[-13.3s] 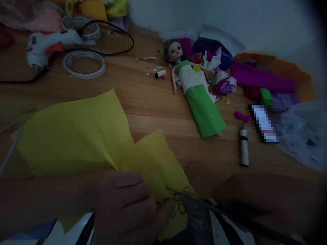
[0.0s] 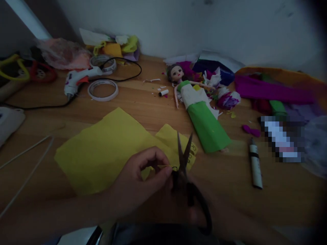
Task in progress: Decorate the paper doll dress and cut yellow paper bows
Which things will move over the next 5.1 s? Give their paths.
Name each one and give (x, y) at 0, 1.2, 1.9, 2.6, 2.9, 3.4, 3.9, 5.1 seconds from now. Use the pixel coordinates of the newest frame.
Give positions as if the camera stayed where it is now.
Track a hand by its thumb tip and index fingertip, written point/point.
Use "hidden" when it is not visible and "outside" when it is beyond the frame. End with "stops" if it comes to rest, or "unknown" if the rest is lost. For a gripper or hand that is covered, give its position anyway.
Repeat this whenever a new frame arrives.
black-handled scissors: (183, 173) (174, 186) (173, 181) stops
small yellow paper bow cutout: (173, 169) (167, 169) (166, 168) (166, 167) (165, 167) (163, 165) (160, 162) (161, 161)
left hand: (171, 168)/(167, 173) (163, 169)/(157, 173) (164, 168)/(157, 174) (161, 166)/(156, 172) (161, 166)/(157, 171) (160, 164)/(156, 168) (159, 161)/(154, 167) (161, 160)/(156, 167)
right hand: (176, 232)/(165, 191) (176, 244)/(157, 190) (178, 237)/(167, 200) (181, 233)/(170, 202) (181, 236)/(173, 205) (168, 233)/(173, 204) (165, 228)/(177, 207) (182, 235)/(174, 208)

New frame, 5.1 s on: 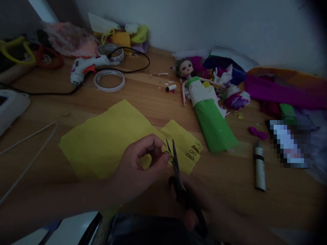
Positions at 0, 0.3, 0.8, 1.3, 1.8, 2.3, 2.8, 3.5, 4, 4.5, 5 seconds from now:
right hand: (191, 229)/(178, 203) (186, 238)/(175, 202) (185, 231)/(177, 202) (190, 226)/(178, 203) (174, 229)/(178, 203) (174, 222)/(180, 205) (172, 211)/(181, 199) (170, 216)/(179, 199) (175, 212)/(181, 200) (183, 213)/(179, 200) (193, 215)/(179, 201)

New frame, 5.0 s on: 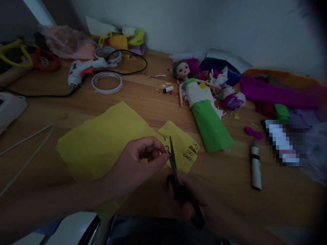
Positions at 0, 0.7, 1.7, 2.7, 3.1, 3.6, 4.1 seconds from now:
right hand: (187, 213)/(176, 201) (184, 216)/(178, 201) (172, 212)/(180, 201) (174, 210)/(179, 201) (174, 199)/(185, 200) (177, 197)/(188, 198) (181, 204)/(189, 196)

